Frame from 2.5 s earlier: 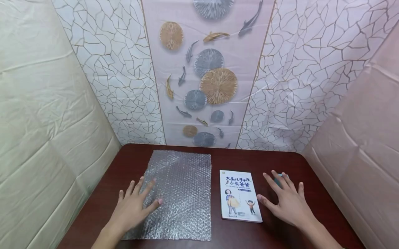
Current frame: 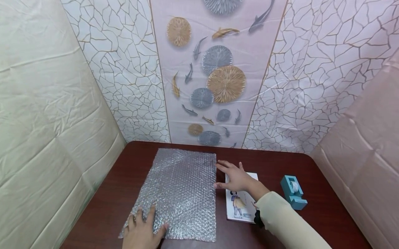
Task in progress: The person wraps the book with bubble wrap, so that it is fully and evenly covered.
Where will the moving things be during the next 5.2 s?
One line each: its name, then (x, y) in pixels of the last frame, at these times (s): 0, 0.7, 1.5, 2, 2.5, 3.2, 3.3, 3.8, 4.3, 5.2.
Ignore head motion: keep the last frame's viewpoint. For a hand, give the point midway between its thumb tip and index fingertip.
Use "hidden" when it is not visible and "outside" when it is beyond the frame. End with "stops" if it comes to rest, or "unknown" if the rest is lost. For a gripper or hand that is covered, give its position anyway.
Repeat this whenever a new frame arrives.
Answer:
left hand: (166, 213) (167, 219) (167, 220) (166, 220) (165, 219) (160, 216) (159, 215) (156, 214) (154, 213) (149, 211)
right hand: (218, 173) (214, 173) (210, 169) (210, 167) (211, 169) (212, 175) (212, 176) (212, 178) (211, 182) (210, 185)

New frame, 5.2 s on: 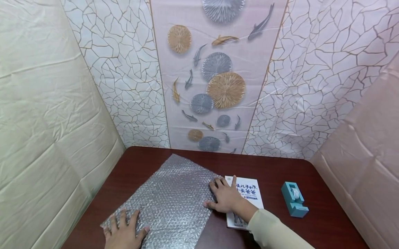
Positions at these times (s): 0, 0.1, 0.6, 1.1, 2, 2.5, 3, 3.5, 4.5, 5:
left hand: (148, 217) (147, 217) (144, 217) (142, 216) (139, 217) (139, 217) (137, 217) (137, 215) (160, 198) (179, 195)
right hand: (210, 191) (210, 192) (210, 195) (210, 198) (210, 201) (210, 202) (210, 204) (211, 203) (234, 198) (247, 202)

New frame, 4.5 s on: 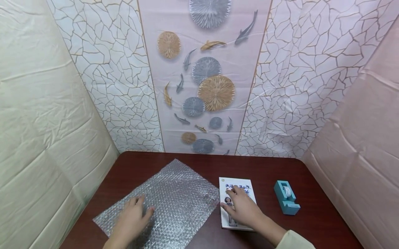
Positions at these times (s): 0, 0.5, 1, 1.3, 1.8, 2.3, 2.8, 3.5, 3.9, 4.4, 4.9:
left hand: (154, 201) (173, 197) (188, 197) (197, 198) (208, 203) (217, 210) (225, 212) (229, 215) (228, 211) (232, 207) (229, 200)
right hand: (227, 198) (240, 201) (253, 203) (258, 204) (258, 209) (257, 210) (257, 210) (257, 210) (257, 210) (258, 212) (257, 208)

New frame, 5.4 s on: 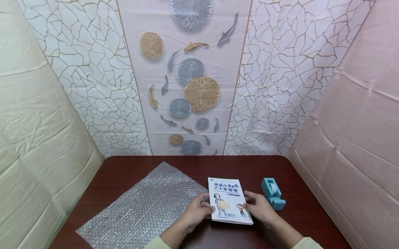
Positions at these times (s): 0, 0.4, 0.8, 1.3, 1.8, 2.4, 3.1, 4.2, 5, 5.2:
white illustrated children's book: (228, 201) (228, 202) (226, 201) (216, 201) (206, 201) (197, 202) (186, 204) (173, 206) (164, 207) (161, 207)
left hand: (216, 201) (216, 201) (212, 201) (202, 200) (192, 201) (182, 203) (172, 204) (159, 207) (151, 207) (149, 207)
right hand: (246, 198) (246, 198) (245, 196) (236, 195) (228, 197) (218, 198) (209, 199) (196, 201) (188, 203) (185, 204)

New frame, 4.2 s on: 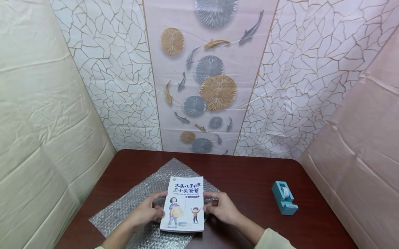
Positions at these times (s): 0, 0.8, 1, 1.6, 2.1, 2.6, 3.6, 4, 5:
white illustrated children's book: (184, 203) (174, 203) (172, 204) (169, 204) stops
left hand: (170, 203) (162, 202) (159, 202) (156, 203) (155, 202) (154, 202) (160, 192) (161, 183) (161, 177)
right hand: (207, 200) (198, 201) (195, 202) (191, 202) (189, 202) (188, 203) (184, 212) stops

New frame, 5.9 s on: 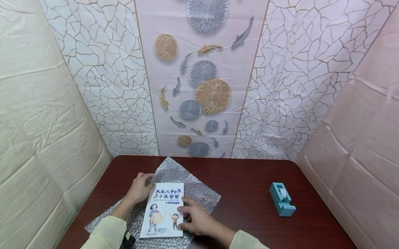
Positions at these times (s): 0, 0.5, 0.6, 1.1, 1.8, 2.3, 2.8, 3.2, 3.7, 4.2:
left hand: (159, 178) (161, 178) (162, 177) (164, 176) (166, 181) (165, 189) (165, 194) (167, 192) (176, 193) (177, 193)

